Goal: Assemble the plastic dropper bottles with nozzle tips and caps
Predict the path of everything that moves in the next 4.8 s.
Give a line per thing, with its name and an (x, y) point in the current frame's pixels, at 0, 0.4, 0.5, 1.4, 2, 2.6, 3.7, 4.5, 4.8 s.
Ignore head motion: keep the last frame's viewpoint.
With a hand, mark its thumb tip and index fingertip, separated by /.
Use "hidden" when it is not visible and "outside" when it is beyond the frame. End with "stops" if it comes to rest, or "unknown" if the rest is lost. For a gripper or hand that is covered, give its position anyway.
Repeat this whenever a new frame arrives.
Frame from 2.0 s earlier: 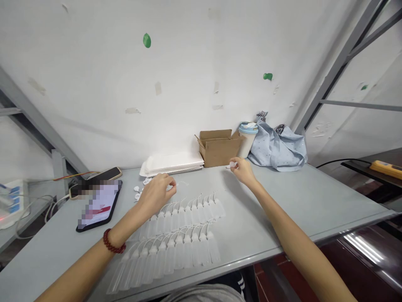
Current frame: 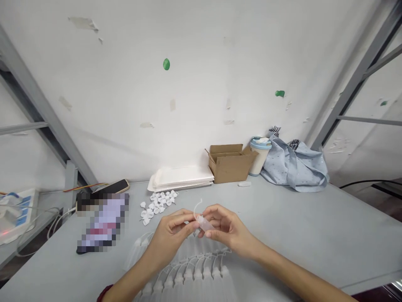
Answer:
translucent dropper bottle: (205, 224) (206, 222) (205, 219) (206, 224) (242, 237) (240, 237) (231, 236) stops
translucent dropper bottle: (244, 184) (244, 184) (244, 184) (244, 184) (244, 184) (244, 184) (239, 187) (198, 209) (198, 214)
thin plastic tethered tip cap: (197, 206) (198, 204) (200, 202) (204, 201) (232, 215) (231, 214) (223, 220) hidden hidden
left hand: (199, 223)/(205, 229) (195, 217)/(198, 220) (192, 218)/(194, 217) (201, 236)/(209, 216) (235, 268)/(229, 270) outside/(230, 269) (186, 194)/(184, 200) (184, 206)/(184, 206) (189, 214)/(191, 214)
right hand: (206, 235)/(203, 219) (206, 230)/(202, 217) (206, 227)/(203, 215) (205, 229)/(208, 221) (239, 181)/(233, 197) (234, 183)/(232, 197) (248, 192)/(238, 188) (202, 215)/(193, 207) (201, 218)/(193, 212)

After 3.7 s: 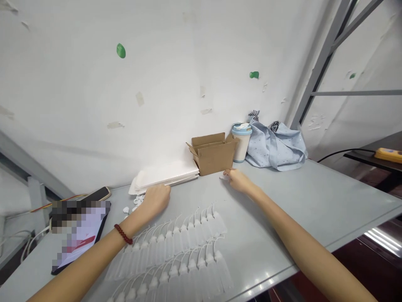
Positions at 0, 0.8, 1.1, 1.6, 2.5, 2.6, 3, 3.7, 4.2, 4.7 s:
translucent dropper bottle: (225, 176) (175, 207) (177, 211) (181, 214) (177, 222) (176, 221) (187, 205) (177, 218) (182, 219) (182, 223)
thin plastic tethered tip cap: hidden (160, 200) (164, 202) (167, 205) (164, 223) (164, 225) (175, 199) (162, 213) hidden hidden
white needle nozzle cap: hidden hidden hidden hidden hidden hidden hidden (169, 215) (174, 220) (175, 225)
left hand: (170, 192)/(170, 198) (163, 206)/(165, 205) (169, 212)/(172, 212) (172, 224)/(181, 213) (175, 224)/(181, 225) (175, 222)/(183, 224) (153, 204)/(159, 202) (170, 214)/(172, 211) (175, 221)/(179, 218) (176, 228)/(180, 225)
right hand: (233, 179)/(224, 177) (183, 211)/(172, 205) (184, 214)/(174, 210) (187, 215)/(177, 208) (183, 227)/(172, 215) (184, 226)/(169, 215) (189, 209)/(184, 201) (181, 224)/(178, 215) (184, 223)/(176, 213) (185, 224)/(178, 219)

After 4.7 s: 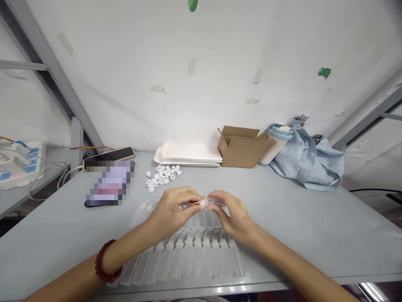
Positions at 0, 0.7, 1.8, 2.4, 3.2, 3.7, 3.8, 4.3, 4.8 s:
translucent dropper bottle: (214, 203) (214, 205) (212, 205) (212, 206) (212, 206) (212, 205) (211, 204) (224, 175) (225, 176)
white needle nozzle cap: (203, 202) (204, 204) (202, 203) (202, 205) (202, 205) (203, 205) (201, 202) (217, 172) (219, 174)
left hand: (204, 205)/(208, 204) (205, 204)/(206, 209) (204, 203)/(205, 208) (202, 208)/(199, 213) (202, 209)/(198, 217) (198, 206)/(198, 210) (189, 196)/(194, 197) (139, 175)/(153, 174) (146, 176)/(153, 179)
right hand: (212, 205)/(208, 198) (213, 203)/(211, 202) (210, 210)/(204, 204) (209, 211)/(206, 214) (209, 212)/(205, 213) (207, 208)/(208, 215) (209, 206)/(206, 207) (225, 179)/(219, 172) (227, 177)/(223, 172)

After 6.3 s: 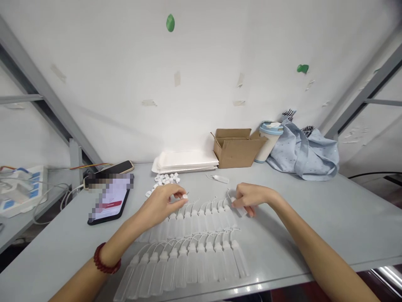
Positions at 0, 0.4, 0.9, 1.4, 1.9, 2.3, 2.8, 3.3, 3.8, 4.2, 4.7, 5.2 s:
translucent dropper bottle: (239, 207) (222, 194) (210, 207) (209, 217) (212, 213) (210, 215) (211, 212) (209, 205) stops
thin plastic tethered tip cap: (228, 194) (216, 184) (197, 195) (190, 205) (187, 212) hidden hidden hidden hidden hidden hidden hidden
white needle nozzle cap: (185, 196) (196, 203) (199, 200) (200, 212) (201, 211) (200, 213) (200, 213) (198, 208) (198, 208) (199, 209) (199, 213) (199, 209)
left hand: (186, 198)/(185, 199) (200, 204)/(197, 207) (201, 203)/(201, 203) (199, 211)/(201, 212) (199, 211)/(205, 210) (202, 215)/(205, 214) (202, 216)/(206, 214) (201, 210)/(204, 210) (199, 211)/(198, 218) (201, 211)/(201, 215) (203, 215)/(197, 223) (200, 213)/(199, 225)
right hand: (236, 207)/(248, 212) (217, 198)/(234, 203) (209, 208)/(215, 221) (203, 218)/(208, 221) (206, 205)/(214, 226) (205, 205)/(215, 225) (206, 204)/(202, 200) (207, 202)/(206, 207) (209, 205)/(207, 204) (208, 203)/(207, 207) (208, 204)/(207, 209) (208, 207)/(206, 209)

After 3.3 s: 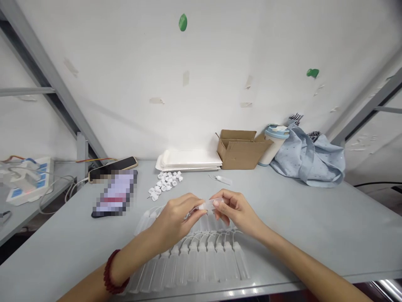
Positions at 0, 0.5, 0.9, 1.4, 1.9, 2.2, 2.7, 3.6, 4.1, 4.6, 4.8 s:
translucent dropper bottle: (212, 205) (215, 204) (214, 205) (214, 207) (215, 205) (212, 207) (214, 212) (226, 185) (227, 178) stops
white needle nozzle cap: (202, 206) (203, 207) (204, 207) (204, 212) (203, 208) (204, 209) (206, 216) (218, 183) (221, 177) stops
left hand: (205, 209)/(207, 209) (203, 210)/(202, 217) (205, 210)/(204, 214) (207, 214)/(200, 222) (205, 212)/(202, 224) (210, 208)/(206, 225) (208, 218)/(202, 234) (168, 189)/(173, 186) (167, 189)/(174, 187) (168, 192)/(174, 193) (169, 192)/(174, 193)
right hand: (212, 201)/(210, 206) (214, 204)/(210, 203) (212, 202)/(210, 206) (213, 204)/(211, 209) (213, 206)/(210, 209) (213, 199)/(213, 210) (212, 202)/(216, 214) (226, 188)/(225, 185) (230, 181)/(228, 180) (232, 199)/(243, 209) (232, 213)/(245, 220)

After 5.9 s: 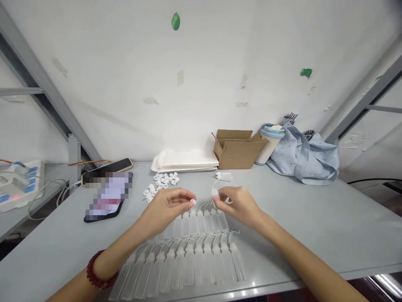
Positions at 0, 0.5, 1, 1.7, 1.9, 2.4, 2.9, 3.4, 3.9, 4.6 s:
translucent dropper bottle: (216, 195) (216, 184) (217, 185) (215, 187) (213, 194) (210, 201) (207, 205) (203, 204) (207, 205) (206, 207)
white needle nozzle cap: (193, 201) (190, 194) (191, 197) (191, 201) (193, 204) (197, 202) (198, 204) (195, 205) (198, 205) (198, 208)
left hand: (195, 203)/(196, 201) (192, 197)/(191, 194) (194, 198)/(193, 196) (194, 203)/(193, 200) (197, 206)/(195, 203) (199, 201)/(195, 201) (199, 202)/(195, 202) (201, 202)/(199, 212) (198, 209)/(202, 208) (201, 211)/(201, 210)
right hand: (214, 197)/(221, 205) (214, 187)/(214, 188) (214, 188)/(216, 186) (213, 191)/(218, 190) (212, 195)/(215, 195) (211, 201)/(212, 203) (208, 201)/(209, 206) (211, 203)/(209, 205) stops

